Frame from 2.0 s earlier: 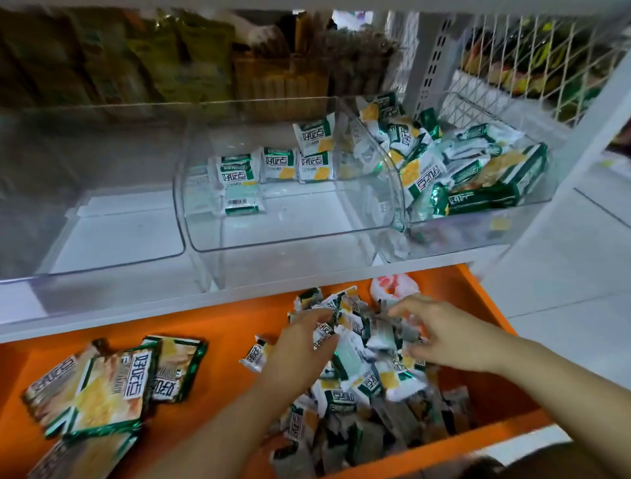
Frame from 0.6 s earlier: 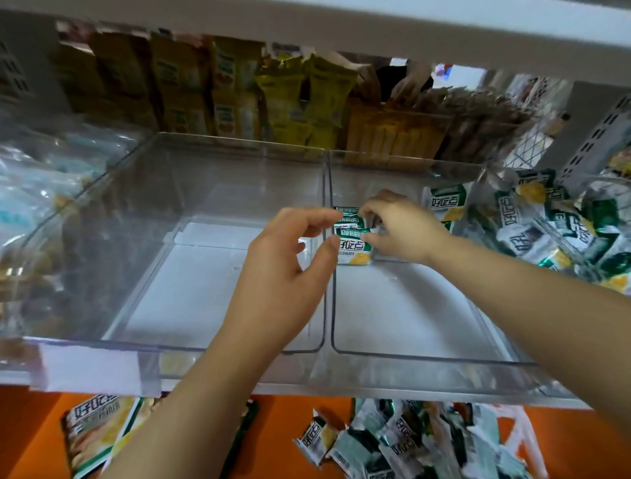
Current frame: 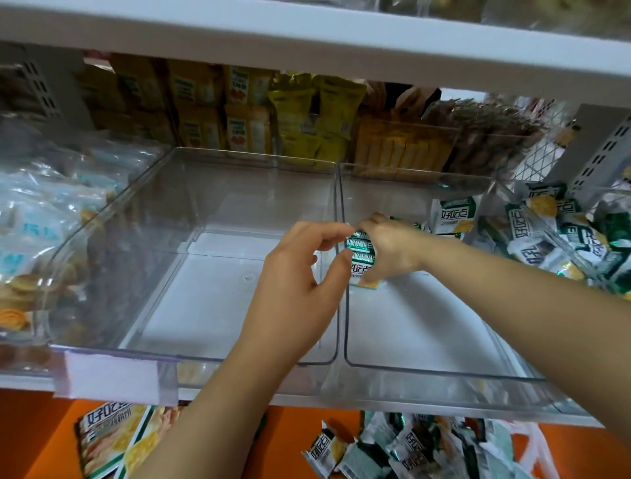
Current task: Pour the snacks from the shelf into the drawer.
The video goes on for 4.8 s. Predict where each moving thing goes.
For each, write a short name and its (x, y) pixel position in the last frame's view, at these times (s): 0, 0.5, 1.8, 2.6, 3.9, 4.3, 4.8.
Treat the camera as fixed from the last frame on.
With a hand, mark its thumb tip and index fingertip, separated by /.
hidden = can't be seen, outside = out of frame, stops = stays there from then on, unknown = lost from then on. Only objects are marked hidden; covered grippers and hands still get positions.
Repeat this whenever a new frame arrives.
bunch of small green-white snack packets: (362, 259) (446, 269) hidden hidden hidden hidden hidden
small green-white snack packet: (456, 214) (456, 214) (455, 216) (379, 228) (378, 220) (434, 457) hidden
pair of small green-white snack packets: (429, 249) (429, 249) (429, 249) (429, 249) (480, 247) outside outside
left hand: (348, 248)/(360, 229) (344, 248)/(355, 232) (377, 239)/(387, 221) (393, 235)/(374, 195) (393, 225)/(381, 190) outside/(440, 439) outside/(436, 472)
right hand: (359, 282)/(353, 226) (427, 308)/(425, 241) (459, 255)/(458, 207) (390, 250)/(378, 218) (476, 249)/(498, 245) outside outside/(518, 475)

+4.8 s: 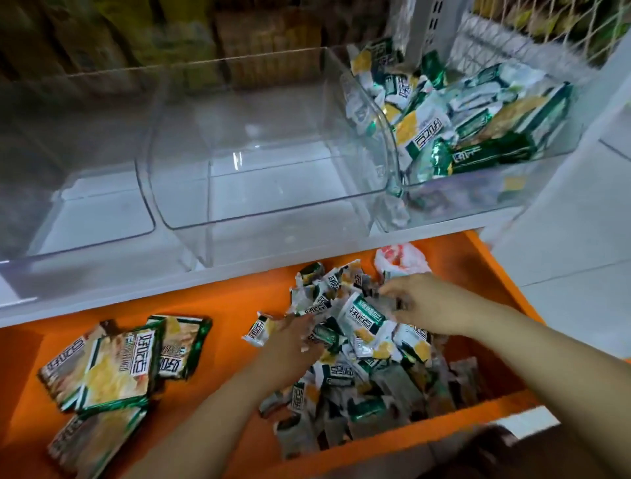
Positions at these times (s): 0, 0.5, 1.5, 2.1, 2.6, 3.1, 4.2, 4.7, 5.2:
large green cracker packet: (510, 125) (510, 125) (585, 48) (245, 226) (116, 376) (100, 366) hidden hidden hidden
left hand: (326, 340)/(319, 307) (422, 171)/(445, 149) (486, 123)/(501, 66) (183, 240)/(191, 183) (64, 380)/(83, 354) (83, 348)/(79, 330) (462, 157)/(457, 99) (431, 165)/(449, 137) (444, 148)/(442, 136)
right hand: (384, 314)/(373, 289) (495, 154)/(491, 143) (596, 101)/outside (328, 210)/(322, 164) (196, 257)/(189, 215) (202, 260)/(190, 218) (496, 167)/(499, 138) (490, 166)/(488, 141) (503, 150)/(502, 127)

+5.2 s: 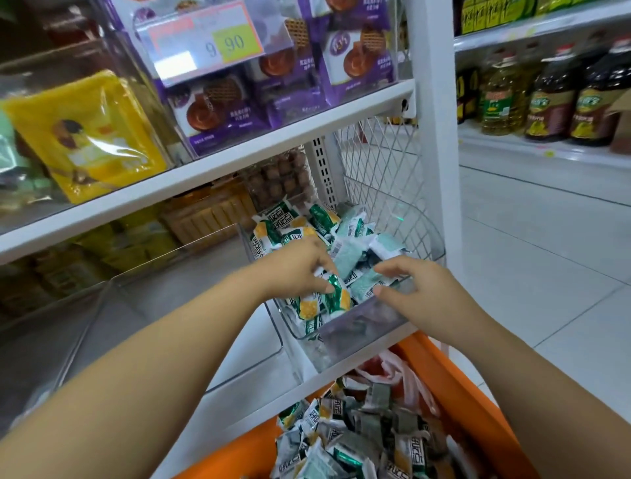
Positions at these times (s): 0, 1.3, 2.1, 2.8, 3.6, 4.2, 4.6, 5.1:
handful of small green-white snack packets: hidden (362, 284) (388, 260) (346, 464) hidden hidden hidden hidden
handful of small green-white snack packets: hidden hidden hidden (340, 284) (340, 284) (310, 275) (304, 270) (309, 277)
left hand: (334, 287)/(335, 272) (353, 285)/(361, 263) (380, 270)/(393, 234) outside/(348, 428) (272, 287)/(277, 273) stops
right hand: (373, 282)/(368, 261) (404, 278)/(396, 260) (423, 271)/(418, 250) (389, 306)/(384, 275) (328, 296)/(319, 253) (300, 296)/(282, 262) (283, 277)/(273, 255) (290, 296)/(279, 270)

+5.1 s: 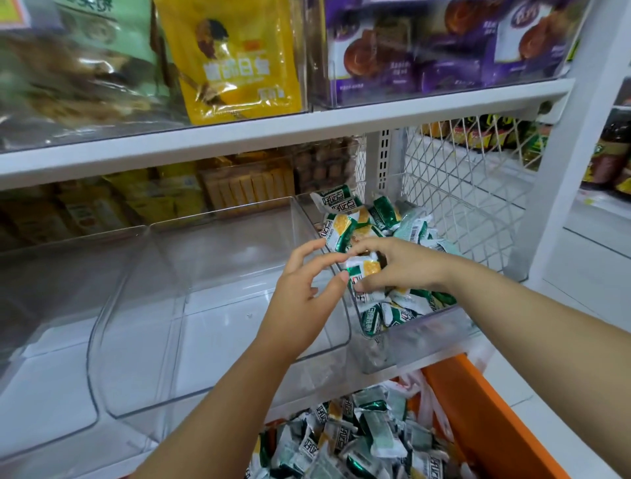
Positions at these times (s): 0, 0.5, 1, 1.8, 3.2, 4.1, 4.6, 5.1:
handful of small green-white snack packets: (365, 270) (407, 279) hidden hidden hidden hidden hidden hidden
small green-white snack packet: (385, 211) (385, 211) (385, 211) (385, 211) (385, 211) (387, 211) (437, 465) hidden
right hand: (351, 286)/(341, 255) (399, 290)/(396, 244) (394, 419)/(372, 378) (327, 234)/(338, 191) (388, 294)/(381, 283) (387, 214)/(374, 196) (423, 422)/(386, 402) (351, 217)/(354, 188)

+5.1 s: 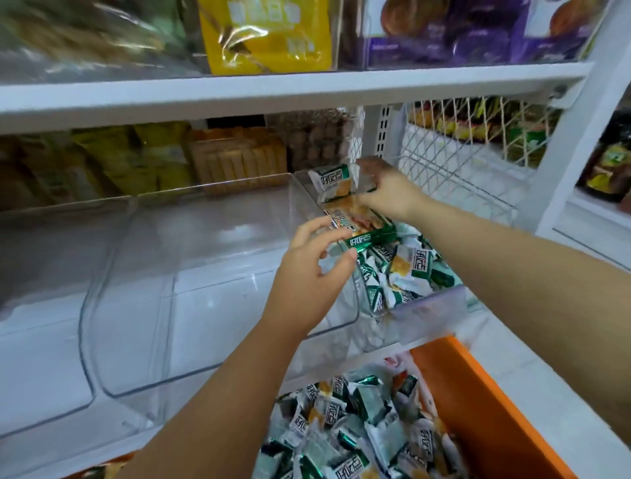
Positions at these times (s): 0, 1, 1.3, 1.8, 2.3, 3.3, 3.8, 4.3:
small green-white snack packet: (333, 182) (490, 279) (483, 250) (481, 251) (499, 307) hidden hidden hidden
large green cracker packet: (359, 221) (375, 227) (373, 232) (366, 217) (423, 204) outside outside hidden
left hand: (354, 249)/(359, 229) (369, 235)/(369, 217) (372, 254)/(380, 200) (355, 212)/(350, 200) (380, 191)/(377, 187) outside outside (241, 456)/(266, 404)
right hand: (352, 197)/(356, 166) (485, 279)/(489, 276) (479, 250)/(493, 257) (483, 251)/(484, 243) (496, 299)/(484, 285) (147, 450)/(144, 394) (148, 448)/(138, 393) (338, 334)/(321, 328)

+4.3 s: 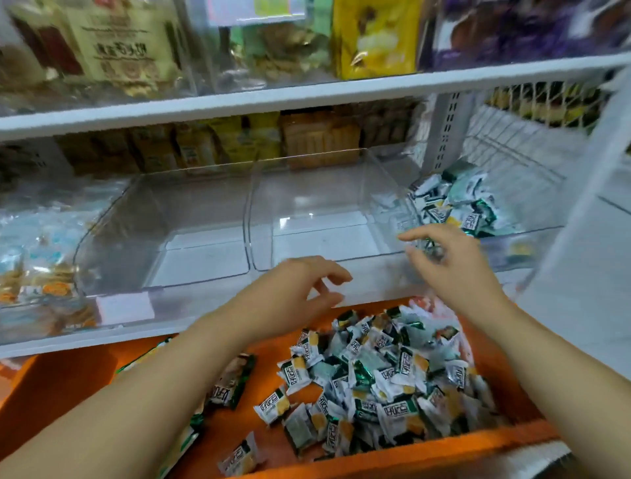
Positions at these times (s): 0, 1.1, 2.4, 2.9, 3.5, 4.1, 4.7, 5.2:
handful of small green-white snack packets: hidden (503, 211) (529, 214) (509, 203) (410, 367) hidden hidden hidden
handful of small green-white snack packets: hidden hidden hidden hidden (468, 233) (468, 233) (456, 236) (456, 242)
left hand: (344, 293)/(358, 274) (517, 213)/(499, 189) (527, 230)/(514, 220) (509, 221)/(522, 207) (409, 380)/(407, 371) (420, 231)/(432, 212) stops
right hand: (405, 246)/(394, 239) (552, 223)/(557, 204) (534, 222)/(548, 188) (523, 217)/(527, 189) (462, 286)/(452, 266) (466, 233)/(459, 217) (456, 250)/(438, 227) (457, 259)/(437, 242)

